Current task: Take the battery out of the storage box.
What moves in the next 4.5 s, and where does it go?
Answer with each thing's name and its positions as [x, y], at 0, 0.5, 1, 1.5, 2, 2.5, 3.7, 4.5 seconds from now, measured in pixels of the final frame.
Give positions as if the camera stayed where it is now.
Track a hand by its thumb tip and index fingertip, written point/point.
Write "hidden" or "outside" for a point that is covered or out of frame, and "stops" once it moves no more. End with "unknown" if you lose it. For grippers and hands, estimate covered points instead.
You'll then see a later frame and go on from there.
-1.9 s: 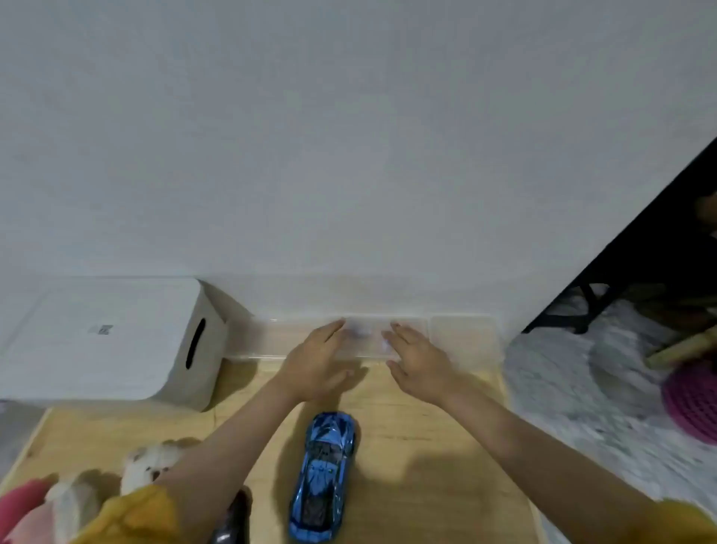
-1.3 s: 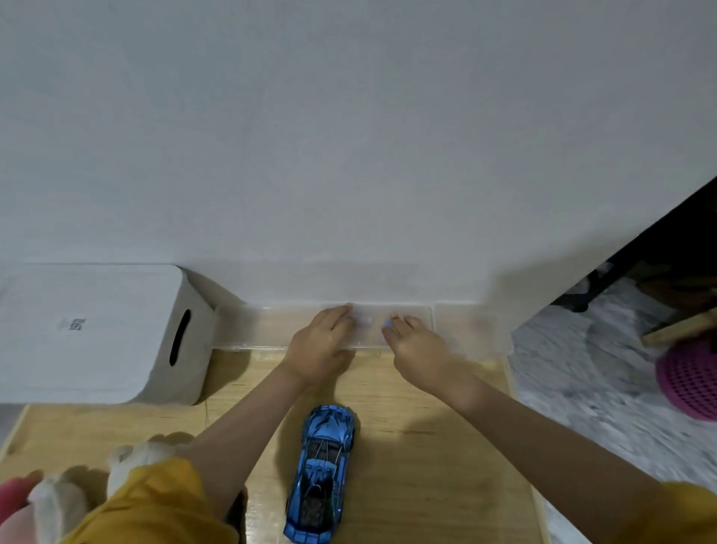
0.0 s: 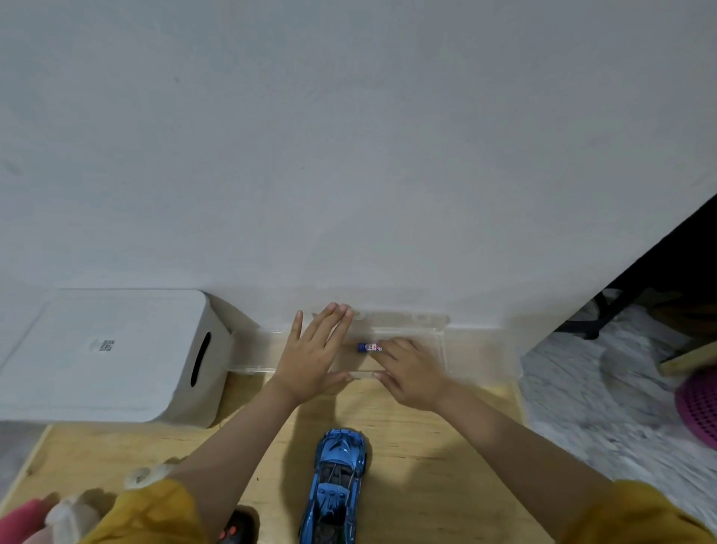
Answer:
bunch of blue batteries: [371, 348] hidden hidden hidden [423, 423] [424, 422] [445, 427] [445, 427]
clear plastic box lid: [383, 320] [384, 322] [385, 322] [387, 322] [389, 321] [392, 323] [387, 348] [390, 345]
left hand: [354, 380]/[343, 314] [356, 376]/[344, 315] [353, 381]/[343, 315] [351, 383]/[344, 316] [350, 385]/[343, 318] [349, 386]/[345, 321] [335, 383]/[348, 361] [343, 399]/[348, 386]
right hand: [376, 372]/[376, 355] [364, 373]/[378, 363] [373, 381]/[394, 368] [372, 375]/[395, 361] [406, 424]/[426, 428] [406, 426]/[422, 419] [423, 361]/[406, 345] [448, 409]/[415, 383]

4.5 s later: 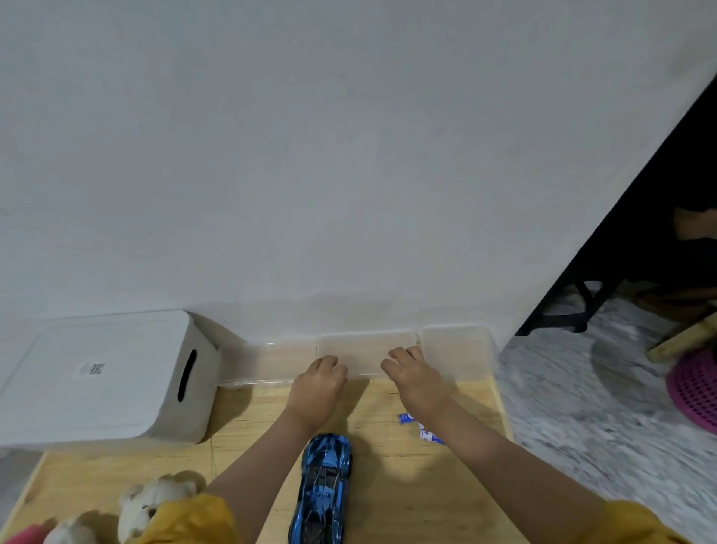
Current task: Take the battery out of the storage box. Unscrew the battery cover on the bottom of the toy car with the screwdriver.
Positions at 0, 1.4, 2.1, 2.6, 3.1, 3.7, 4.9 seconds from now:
small black screwdriver: hidden hidden hidden [283, 380] [283, 380] [281, 358] [364, 466]
clear plastic box lid: [267, 359] [246, 357] [229, 345] [238, 332] [216, 329] [215, 330] [181, 425]
left hand: [327, 405]/[331, 391] [246, 387]/[258, 358] [229, 395]/[239, 334] [228, 394]/[233, 327] [264, 368]/[238, 327] [271, 372]/[239, 326] [344, 511]/[315, 433]
right hand: [427, 406]/[395, 384] [298, 372]/[285, 349] [283, 353]/[287, 339] [299, 352]/[294, 356] [299, 368]/[288, 369] [289, 356]/[283, 354] [360, 484]/[366, 464]

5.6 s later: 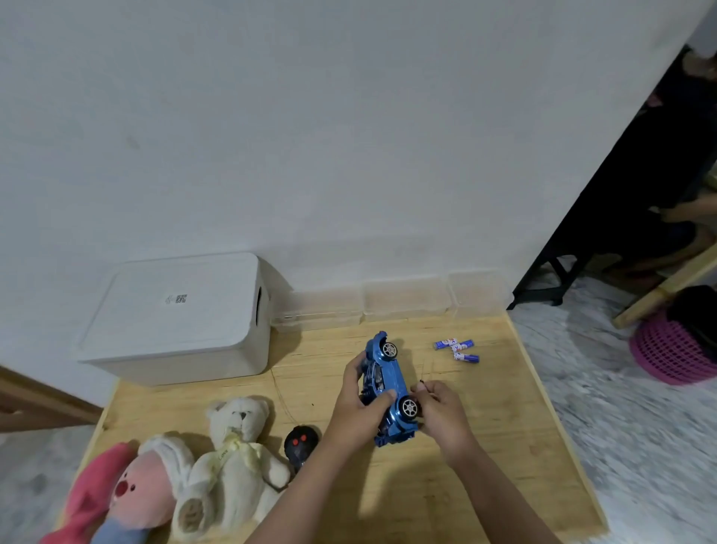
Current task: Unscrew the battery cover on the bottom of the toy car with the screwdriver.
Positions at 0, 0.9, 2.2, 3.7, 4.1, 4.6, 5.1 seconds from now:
blue toy car: [389, 389] [373, 357] [369, 314] [365, 307] [366, 311] [367, 315] [364, 317]
small black screwdriver: [425, 386] [426, 346] [407, 283] [392, 266] [381, 265] [378, 266] [375, 273]
left hand: [392, 393]/[374, 354] [378, 365]/[343, 320] [371, 320]/[352, 289] [366, 319]/[347, 280] [374, 326]/[348, 283] [372, 332]/[350, 291] [369, 331]/[348, 293]
right hand: [415, 385]/[409, 392] [420, 348]/[415, 351] [397, 284]/[394, 278] [394, 267]/[407, 248] [388, 266]/[398, 247] [383, 267]/[386, 253] [388, 270]/[385, 253]

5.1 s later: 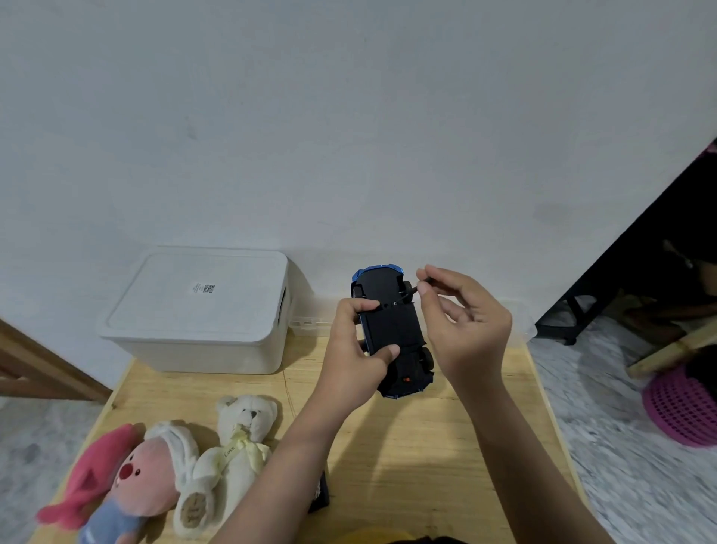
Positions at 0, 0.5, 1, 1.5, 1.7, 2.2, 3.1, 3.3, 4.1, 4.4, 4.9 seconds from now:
blue toy car: [392, 331] [397, 329] [397, 350] [383, 382] [384, 393] [383, 406] [401, 412] [402, 416] [403, 427] [399, 422] [402, 417]
small black screwdriver: [416, 288] [420, 290] [436, 305] [462, 383] [465, 415] [463, 422] hidden hidden hidden hidden [472, 432]
black battery cover: [394, 326] [394, 326] [394, 326] [394, 326] [394, 326] [394, 326] [394, 326] [413, 421] [437, 424] [485, 451] [507, 488]
left hand: [397, 346]/[381, 305] [401, 345]/[387, 300] [398, 364]/[384, 322] [384, 395]/[367, 354] [384, 406]/[369, 366] [383, 418]/[369, 378] [400, 429]/[393, 384] [402, 434]/[396, 386] [420, 471]/[394, 392] [415, 468]/[391, 384] [412, 471]/[391, 381]
right hand: [426, 288]/[428, 270] [435, 286]/[438, 270] [452, 299]/[460, 287] [463, 390]/[470, 390] [466, 419]/[467, 414] [457, 422]/[461, 421] [415, 398]/[421, 392] [415, 405]/[420, 395] [439, 406]/[446, 399] [489, 437]/[495, 432] [510, 474]/[514, 469]

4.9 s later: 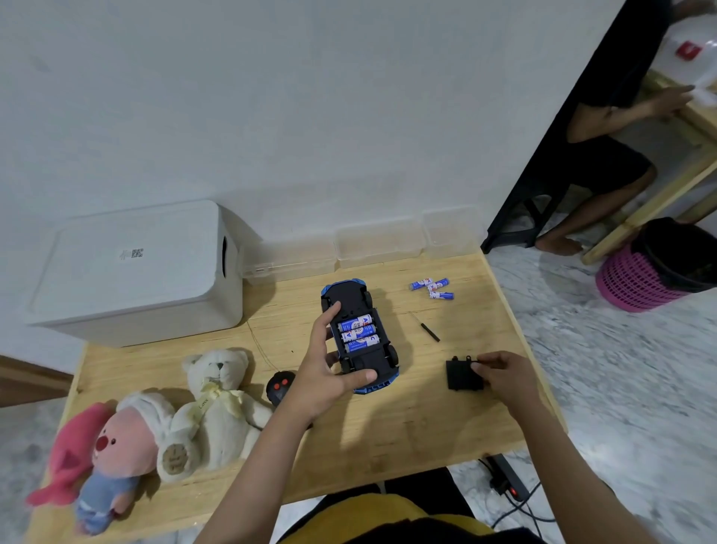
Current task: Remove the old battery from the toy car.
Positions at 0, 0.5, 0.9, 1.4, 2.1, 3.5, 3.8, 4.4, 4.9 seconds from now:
blue toy car: [360, 335] [360, 333] [364, 332] [353, 324] [354, 323] [332, 315] [330, 314] [344, 324] [344, 336]
blue AA battery: [356, 323] [356, 323] [356, 323] [350, 319] [380, 316] [372, 329] [371, 327] [381, 327] [362, 322]
blue AA battery: [358, 333] [358, 333] [358, 333] [358, 333] [358, 333] [358, 333] [358, 333] [358, 333] [334, 333]
blue AA battery: [362, 344] [362, 344] [362, 344] [362, 344] [362, 344] [336, 333] [333, 331] [377, 307] hidden
left hand: [376, 380]/[345, 306] [375, 378]/[344, 304] [387, 382]/[351, 303] [385, 378]/[344, 302] [385, 375]/[341, 299] [363, 365]/[321, 294] [359, 361]/[318, 292] [363, 365]/[331, 296] [350, 369]/[340, 302]
right hand: [472, 364]/[476, 360] [466, 351]/[471, 346] [381, 320]/[377, 314] [376, 312]/[364, 309] [393, 298]/[388, 290] [362, 318]/[358, 314] [354, 315]/[354, 311] [382, 289]/[372, 286] [358, 346]/[340, 327]

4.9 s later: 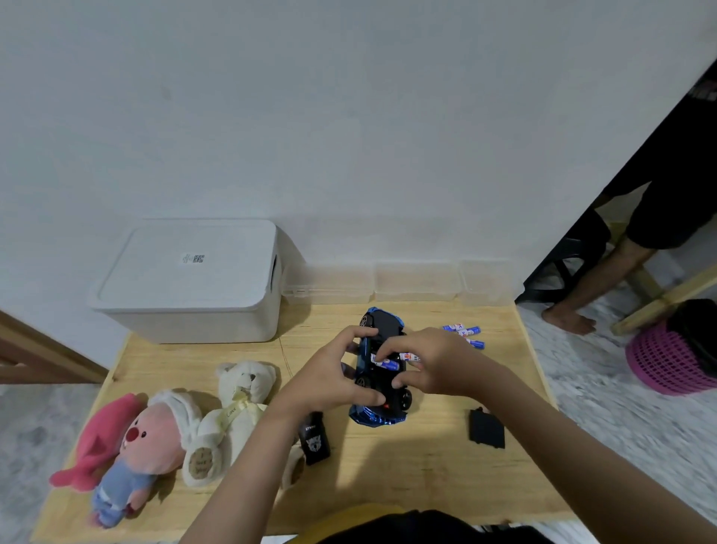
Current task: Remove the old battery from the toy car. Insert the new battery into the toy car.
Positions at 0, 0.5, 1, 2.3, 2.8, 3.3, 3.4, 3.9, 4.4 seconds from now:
blue toy car: [380, 368] [371, 345] [372, 349] [392, 389] [388, 371] stops
blue AA battery: [385, 362] [379, 331] [381, 340] [485, 391] [554, 312] [549, 279] [547, 277] [547, 276] [555, 262]
left hand: [384, 402]/[381, 334] [368, 371]/[374, 310] [372, 376]/[376, 315] [392, 423]/[382, 358] [435, 353]/[410, 315] [484, 300]/[481, 267] [480, 301]/[483, 271] [479, 305]/[479, 282] [478, 305]/[480, 284]
right hand: [392, 380]/[377, 358] [382, 362]/[369, 332] [386, 365]/[374, 334] [466, 349]/[464, 365] [509, 309]/[498, 319] [507, 296]/[503, 275] [506, 293]/[500, 274] [508, 292]/[501, 282] [506, 292]/[502, 284]

